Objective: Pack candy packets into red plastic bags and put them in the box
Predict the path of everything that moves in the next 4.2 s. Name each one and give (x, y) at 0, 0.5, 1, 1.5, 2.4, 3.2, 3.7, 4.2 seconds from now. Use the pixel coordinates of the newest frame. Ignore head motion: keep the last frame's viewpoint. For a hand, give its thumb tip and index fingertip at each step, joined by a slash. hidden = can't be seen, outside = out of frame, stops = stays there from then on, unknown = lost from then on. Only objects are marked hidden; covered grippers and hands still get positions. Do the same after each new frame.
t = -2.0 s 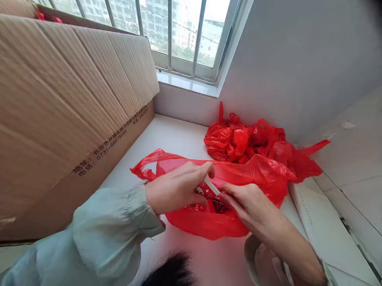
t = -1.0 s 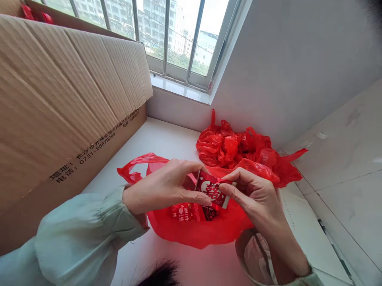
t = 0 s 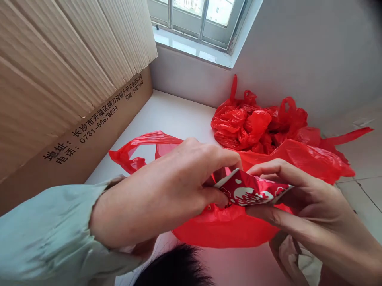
red candy packet with white heart: (251, 191) (258, 195) (253, 190) (249, 187) (238, 191) (234, 184) (242, 234) (242, 243)
left hand: (222, 196)/(229, 198) (249, 212)/(239, 208) (252, 197)/(231, 196) (242, 184)/(224, 204) (245, 187)/(234, 194) (230, 192)/(231, 179) (199, 208)/(208, 216) (203, 193)/(209, 189)
right hand: (247, 204)/(245, 181) (264, 224)/(253, 182) (248, 211)/(240, 183) (253, 191)/(244, 189) (234, 190)/(235, 190) (237, 189)/(231, 170) (268, 248)/(240, 213) (276, 258)/(237, 225)

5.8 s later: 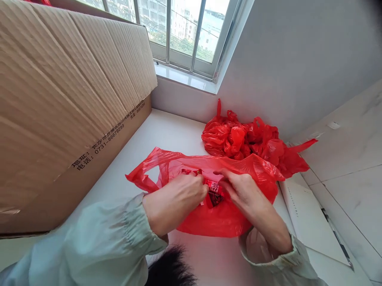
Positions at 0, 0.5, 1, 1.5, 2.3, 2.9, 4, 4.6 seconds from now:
red plastic bag of candy: (209, 197) (209, 193) (211, 194) (209, 194) (215, 191) stops
right hand: (221, 183)/(211, 177) (223, 193)/(219, 188) (218, 183)/(211, 167) (223, 194)/(212, 192) (223, 184)/(222, 182) (224, 185)/(229, 187) (224, 192)/(221, 183) (223, 189)/(220, 185)

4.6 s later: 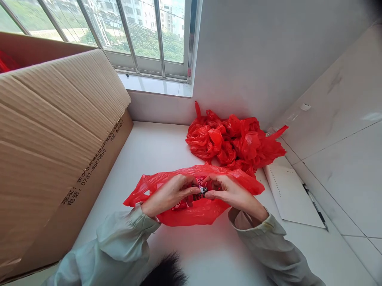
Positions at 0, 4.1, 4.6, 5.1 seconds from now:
red plastic bag of candy: (194, 199) (213, 194) (203, 201) (194, 207)
left hand: (205, 188)/(198, 196) (188, 182)/(180, 153) unknown
right hand: (205, 195)/(203, 191) (271, 148)/(269, 115) (236, 206)/(227, 179) (223, 175)/(227, 174)

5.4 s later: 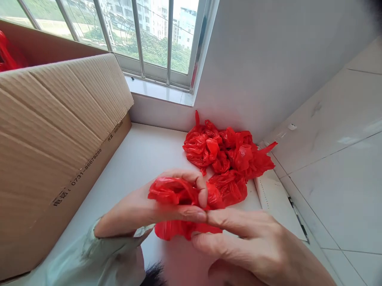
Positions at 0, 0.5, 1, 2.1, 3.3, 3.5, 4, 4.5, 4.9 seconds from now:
red plastic bag of candy: (182, 211) (198, 218) (190, 221) (182, 232) (182, 201) (180, 204) (164, 163) (157, 122) (151, 127)
red plastic bag of candy: (227, 189) (227, 189) (227, 189) (227, 189) (227, 189) (227, 189) (227, 189) (227, 189) (239, 191)
left hand: (213, 225)/(202, 215) (197, 180)/(203, 198) (175, 203)/(168, 219) (133, 250)/(143, 245) (164, 196)/(182, 196) (160, 197)/(179, 194) (167, 142)/(166, 142) (166, 116)/(164, 110) (216, 182)/(215, 175)
right hand: (211, 257)/(197, 264) (202, 180)/(183, 172) (206, 196)/(194, 206) (200, 197)/(205, 208) (197, 178)/(194, 182) (197, 178)/(194, 182) (231, 171)/(223, 169) (260, 171)/(252, 167) (241, 179)/(233, 172)

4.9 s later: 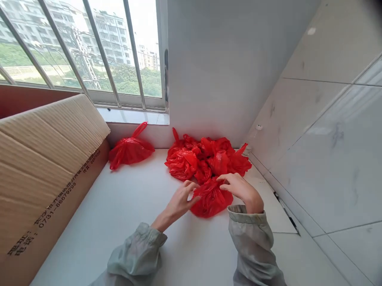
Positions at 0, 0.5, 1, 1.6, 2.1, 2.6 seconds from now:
red plastic bag of candy: (211, 199) (201, 208) (173, 249) (165, 212) (166, 221) (172, 212)
left hand: (199, 195)/(198, 188) (198, 200)/(197, 197) (171, 229)/(173, 229) (136, 198)/(132, 207) (159, 211)/(166, 208) (110, 188)/(122, 191)
right hand: (222, 186)/(215, 181) (213, 203)/(210, 203) (182, 239)/(184, 227) (215, 202)/(213, 203) (187, 207)/(191, 204) (222, 186)/(224, 188)

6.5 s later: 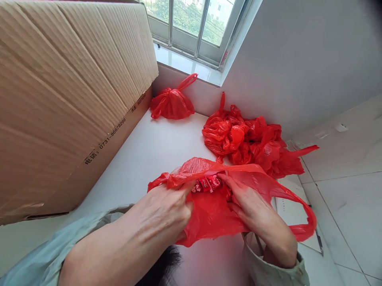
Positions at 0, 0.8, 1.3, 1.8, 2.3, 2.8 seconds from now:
red plastic bag of candy: (218, 203) (209, 199) (211, 199) (204, 198) (210, 201) (217, 197)
right hand: (236, 204)/(218, 178) (199, 186)/(195, 185) (199, 185)/(196, 184) (209, 185)/(204, 176) (219, 174)/(214, 173) (233, 184)/(232, 170)

